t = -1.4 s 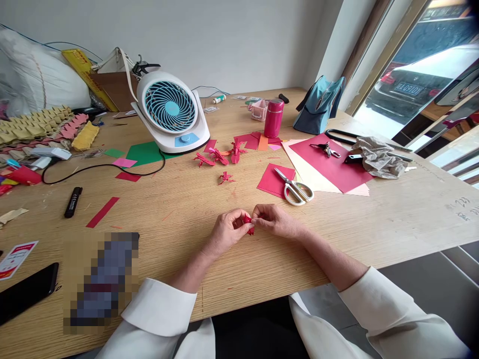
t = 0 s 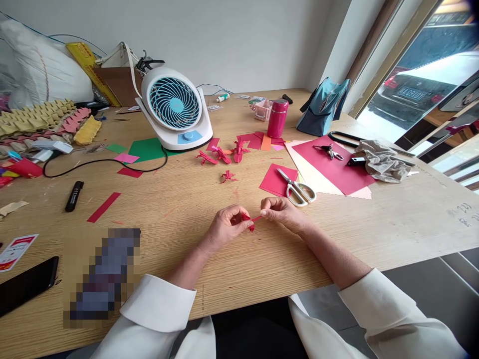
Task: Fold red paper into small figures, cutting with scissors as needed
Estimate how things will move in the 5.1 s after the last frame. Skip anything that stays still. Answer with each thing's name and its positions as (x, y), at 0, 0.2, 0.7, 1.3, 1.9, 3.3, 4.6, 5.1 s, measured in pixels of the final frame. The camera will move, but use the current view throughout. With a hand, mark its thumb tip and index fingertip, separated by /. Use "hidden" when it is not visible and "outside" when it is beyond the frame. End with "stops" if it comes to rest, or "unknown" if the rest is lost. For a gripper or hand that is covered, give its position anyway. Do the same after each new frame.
small red folded paper figure: (249, 222) (250, 221) (249, 216) (250, 214) (250, 211) (250, 218) (251, 223) (250, 222)
left hand: (254, 222)/(248, 223) (255, 221)/(247, 221) (255, 218)/(246, 220) (251, 213)/(246, 214) (245, 212)/(243, 214) (247, 221)/(247, 225) (247, 225)/(248, 231) (245, 230)/(250, 234)
right hand: (260, 213)/(268, 217) (261, 218)/(259, 212) (251, 226)/(252, 219) (248, 221)/(251, 222) (253, 218)/(254, 219) (257, 226)/(257, 228) stops

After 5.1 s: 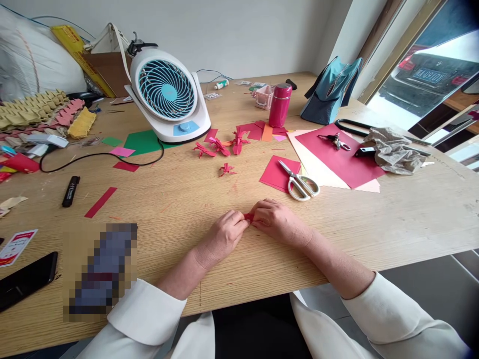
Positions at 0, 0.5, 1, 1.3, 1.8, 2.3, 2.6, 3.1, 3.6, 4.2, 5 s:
small red folded paper figure: (249, 217) (253, 220) (250, 216) (251, 216) (253, 204) (251, 205) (245, 195) (242, 197) (240, 198) (238, 199) (230, 199)
left hand: (244, 226)/(249, 229) (243, 229)/(250, 228) (243, 228)/(251, 223) (243, 222)/(243, 223) (247, 204)/(245, 207) (249, 201)/(247, 207) (241, 193)/(240, 199) (236, 194)/(236, 199) (232, 193)/(234, 198) (238, 198)/(235, 202) (231, 192)/(229, 197)
right hand: (255, 220)/(256, 225) (256, 217)/(255, 222) (258, 222)/(260, 221) (258, 223)/(260, 221) (255, 210)/(259, 212) (248, 206)/(251, 210) (240, 195)/(245, 199) (238, 199)/(243, 200) (239, 199)/(243, 204) (236, 204)/(240, 207) (233, 211)/(237, 213)

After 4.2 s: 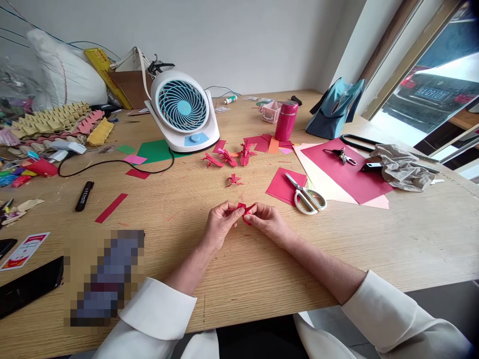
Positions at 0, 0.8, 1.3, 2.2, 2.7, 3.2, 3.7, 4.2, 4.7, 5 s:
right hand: (245, 215)/(248, 218) (241, 222)/(244, 224) (240, 225)/(249, 229) (239, 222)/(240, 231) (239, 225)/(248, 232) (238, 226)/(252, 231) (239, 225)/(254, 231) (247, 214)/(250, 214) (249, 213)/(253, 215) (248, 214)/(247, 211)

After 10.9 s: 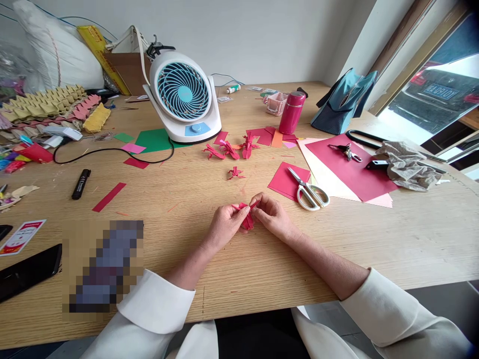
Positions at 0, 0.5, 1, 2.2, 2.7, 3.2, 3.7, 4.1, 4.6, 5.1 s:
small red folded paper figure: (246, 216) (246, 217) (247, 214) (249, 214) (248, 213) (244, 209) (244, 208) stops
left hand: (251, 207)/(252, 219) (251, 206)/(251, 219) (252, 209)/(251, 222) (252, 213)/(250, 215) (253, 212)/(250, 216) (250, 207)/(246, 212) (252, 209)/(247, 212) (252, 208)/(248, 212) (249, 207)/(245, 211) (248, 203)/(244, 208)
right hand: (249, 208)/(252, 206) (249, 209)/(251, 208) (251, 206)/(252, 208) (250, 211)/(252, 210) (250, 211)/(252, 212) (245, 212)/(249, 215) stops

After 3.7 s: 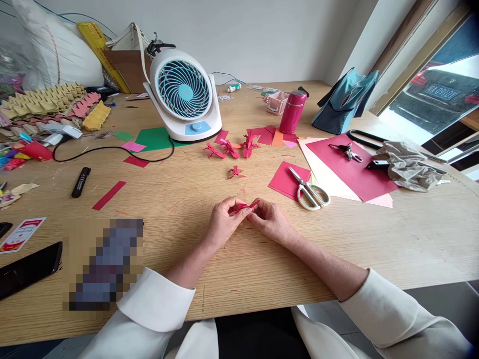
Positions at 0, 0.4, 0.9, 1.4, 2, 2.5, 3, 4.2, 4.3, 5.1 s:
right hand: (245, 213)/(251, 217) (246, 210)/(252, 216) (243, 211)/(250, 216) (246, 207)/(248, 217) (240, 218)/(254, 227) (251, 207)/(251, 206) (253, 205)/(256, 210) (255, 208)/(257, 213) (254, 208)/(256, 213) (256, 213)/(258, 217)

